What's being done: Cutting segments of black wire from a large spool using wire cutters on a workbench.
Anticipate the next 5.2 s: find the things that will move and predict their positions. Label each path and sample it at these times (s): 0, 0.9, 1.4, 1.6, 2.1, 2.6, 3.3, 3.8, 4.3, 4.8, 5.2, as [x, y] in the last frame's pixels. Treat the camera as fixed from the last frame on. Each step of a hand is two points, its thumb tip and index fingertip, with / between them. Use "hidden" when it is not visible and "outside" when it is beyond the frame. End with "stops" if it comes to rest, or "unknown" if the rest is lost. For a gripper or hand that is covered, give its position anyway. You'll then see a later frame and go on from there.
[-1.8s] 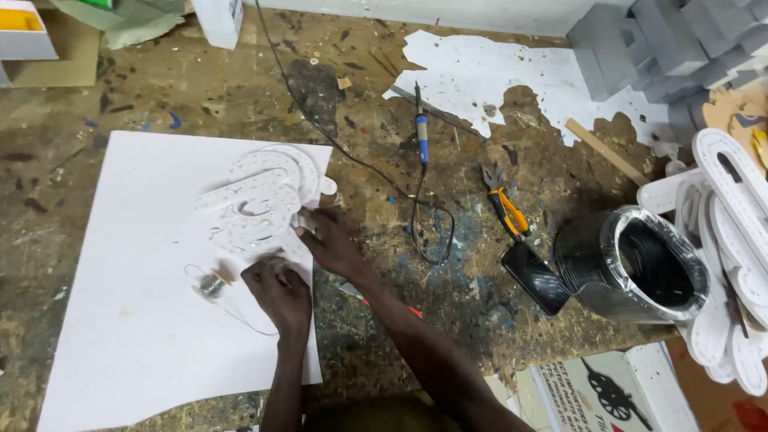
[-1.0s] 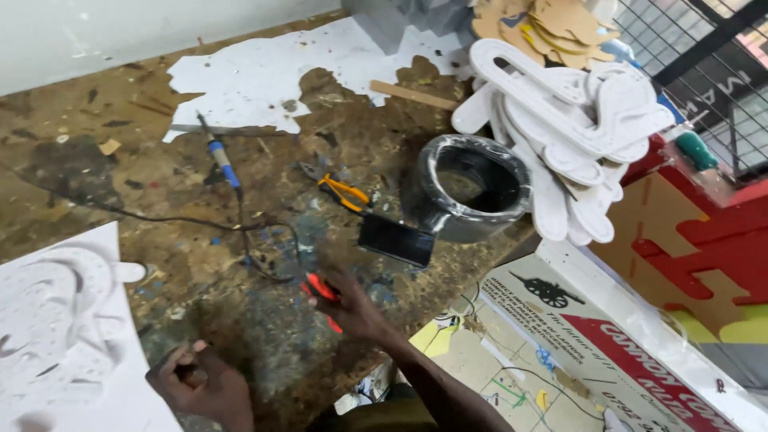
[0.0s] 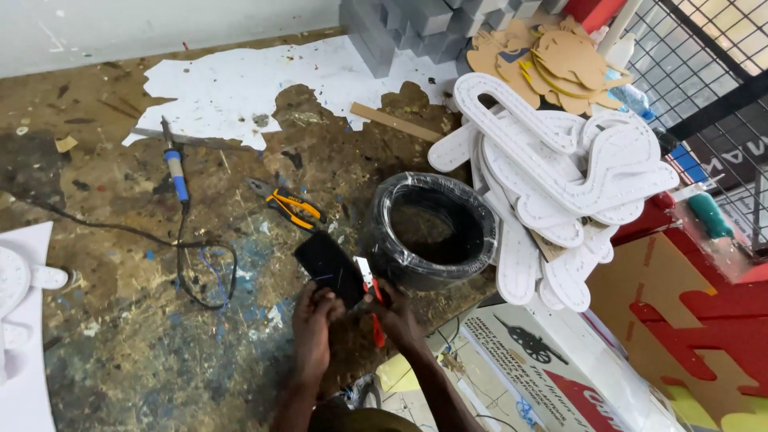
plastic-wrapped coil of black wire: [432, 230] [432, 230] [432, 230] [432, 230] [421, 227] [412, 245] [263, 276] [348, 249] [353, 248] [359, 241] [356, 240]
red utility knife: [374, 306] [391, 291] [423, 243] [430, 239] [436, 251] [495, 267] [363, 278] [410, 335] [390, 287] [391, 272] [383, 310]
black smartphone: [330, 269] [336, 223] [365, 169] [371, 163] stops
left hand: [332, 296]/[324, 286] [329, 253]/[317, 250] [364, 189]/[326, 174] [366, 209]/[364, 216] [402, 235]/[376, 220] [389, 269]/[355, 237] [258, 327]/[207, 293] [363, 276]/[370, 244] [383, 284]/[370, 261] [376, 284]/[383, 254] [374, 286]/[379, 260]
right hand: [366, 298]/[365, 294] [388, 285]/[390, 281] [419, 240]/[423, 221] [426, 229]/[425, 216] [430, 249]/[437, 247] [493, 257]/[491, 255] [367, 274]/[365, 263] [415, 324]/[400, 324] [390, 301]/[393, 271] [384, 284]/[396, 244] [381, 306]/[379, 275]

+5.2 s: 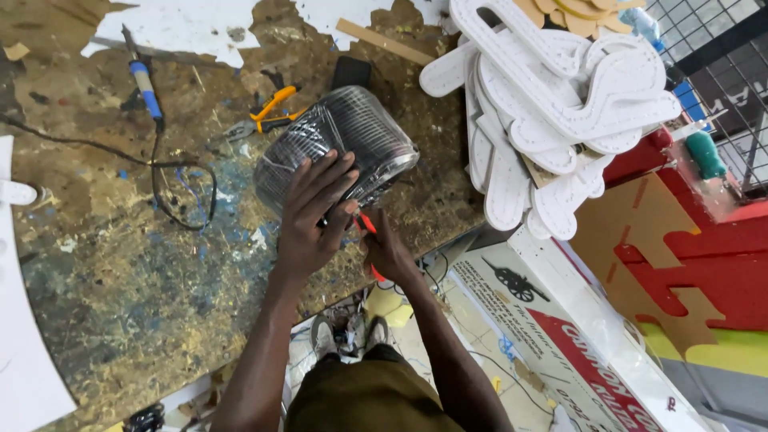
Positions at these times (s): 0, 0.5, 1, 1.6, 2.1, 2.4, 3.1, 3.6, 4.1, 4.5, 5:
plastic-wrapped coil of black wire: [338, 156] [330, 158] [319, 159] [317, 163] [306, 152] [298, 156] [297, 166] stops
red utility knife: [370, 240] [381, 232] [380, 204] [363, 224] [360, 230] [339, 244] [345, 268] [359, 260] [361, 256] [370, 270] [364, 270]
left hand: [355, 199]/[361, 172] [368, 230]/[371, 175] [347, 195]/[346, 189] [354, 215]/[350, 199] [342, 197]/[333, 174] [339, 198]/[327, 187] [331, 221]/[323, 220] [315, 208]/[309, 212] [322, 248]/[316, 217] [331, 250]/[324, 223] [296, 308]/[289, 288]
right hand: [367, 235]/[365, 205] [375, 247]/[373, 218] [373, 219]/[384, 191] [360, 237]/[364, 200] [360, 242]/[363, 215] [338, 253]/[338, 223] [343, 261]/[339, 235] [355, 252]/[339, 234] [356, 247]/[334, 234] [367, 261]/[348, 243] [365, 267]/[347, 245]

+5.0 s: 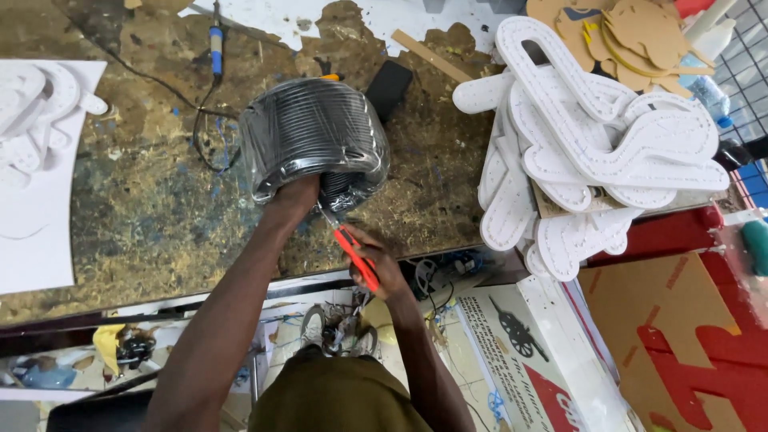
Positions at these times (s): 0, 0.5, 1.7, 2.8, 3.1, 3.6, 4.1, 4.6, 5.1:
plastic-wrapped coil of black wire: [314, 143] [299, 158] [302, 188] [299, 192] [291, 191] [285, 190] [285, 192] [290, 188] [313, 196]
red utility knife: [354, 254] [333, 264] [320, 109] [334, 176] [368, 177] [323, 157] [327, 148] [317, 147] [322, 172]
left hand: [281, 267]/[281, 248] [268, 279]/[268, 265] [328, 197]/[334, 179] [330, 208]/[334, 201] [324, 196]/[327, 200] [322, 199]/[329, 192] [337, 191]/[340, 189] [334, 204]/[330, 199] [324, 200]/[323, 196]
right hand: [355, 250]/[346, 227] [334, 258]/[325, 235] [321, 138]/[333, 99] [337, 208]/[344, 161] [352, 191]/[381, 153] [311, 172]/[314, 149] [308, 164]/[326, 124] [300, 162]/[314, 135] [304, 177]/[308, 170]

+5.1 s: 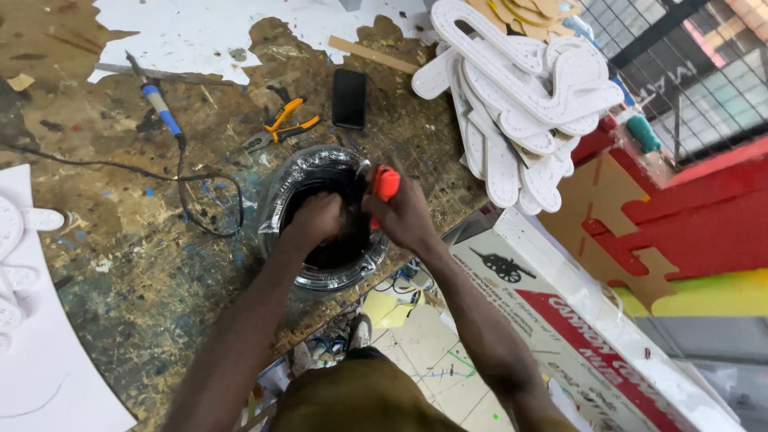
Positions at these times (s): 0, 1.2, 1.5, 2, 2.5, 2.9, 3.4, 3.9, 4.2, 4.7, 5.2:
plastic-wrapped coil of black wire: [324, 217] [324, 217] [323, 218] [325, 223] [325, 224] [324, 222] [324, 225] [329, 216] [331, 219] [332, 241] [337, 232]
red utility knife: [383, 190] [391, 199] [385, 208] [407, 212] [412, 210] [397, 218] [395, 226] [383, 234] [388, 168] [439, 196] [418, 212]
left hand: [338, 217]/[333, 214] [349, 261]/[353, 261] [348, 257]/[348, 258] [344, 257]/[345, 254] [334, 253]/[335, 255] [337, 262]/[343, 259] [334, 255]/[332, 256] [287, 291]/[285, 266] [398, 291]/[369, 271] [375, 238]/[371, 237] [351, 236]/[341, 233]
right hand: [365, 200]/[369, 192] [365, 194]/[382, 193] [358, 200]/[376, 205] [387, 192]/[398, 206] [392, 189]/[404, 203] [374, 205]/[393, 213] [374, 211]/[390, 221] [381, 236]/[394, 234] [390, 157]/[391, 142] [402, 199]/[407, 188] [386, 223]/[389, 214]

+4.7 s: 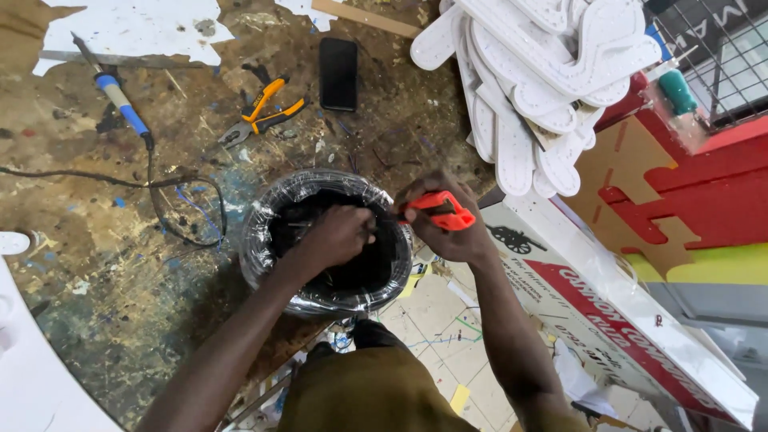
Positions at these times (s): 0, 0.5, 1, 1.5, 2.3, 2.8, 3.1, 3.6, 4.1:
red utility knife: [439, 210] [416, 228] [404, 225] [436, 233] [420, 248] [431, 249] [422, 254] [431, 278] [428, 274]
left hand: [373, 239]/[368, 236] [347, 234]/[337, 230] [378, 252]/[373, 247] [354, 248]/[351, 250] [362, 258]/[357, 254] [354, 269]/[370, 260] [363, 271]/[365, 267] [342, 254]/[347, 255] [350, 283]/[361, 281]
right hand: [396, 215]/[402, 202] [379, 241]/[382, 231] [378, 225]/[380, 216] [417, 220]/[425, 216] [396, 233]/[414, 239] [406, 228]/[425, 238] [400, 234]/[420, 242] [419, 250]/[448, 261] [412, 249]/[433, 261]

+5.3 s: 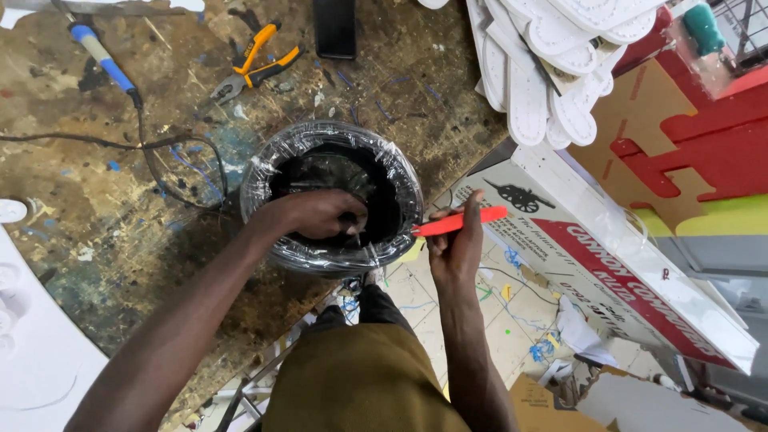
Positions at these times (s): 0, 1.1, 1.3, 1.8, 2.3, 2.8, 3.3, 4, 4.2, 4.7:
plastic-wrapped coil of black wire: [331, 198] [329, 203] [330, 205] [363, 191] stops
red utility knife: [456, 222] [423, 235] [420, 233] [466, 125] [455, 174] [473, 188] [455, 209] [448, 206] [477, 220] [489, 224]
left hand: [355, 233]/[358, 233] [285, 305]/[293, 245] [299, 285]/[288, 251] [403, 226]/[388, 218] [393, 195]/[397, 187] [390, 207]/[407, 201] [378, 197]/[373, 192] [378, 183]/[381, 187] [376, 176]/[371, 184] [396, 249]/[373, 245]
right hand: [483, 195]/[456, 210] [467, 234]/[436, 225] [459, 232]/[433, 221] [478, 102]/[482, 88] [423, 165]/[435, 144] [458, 163]/[477, 164] [446, 181]/[456, 187] [442, 180]/[453, 191] [492, 192]/[491, 205] [521, 206]/[511, 209]

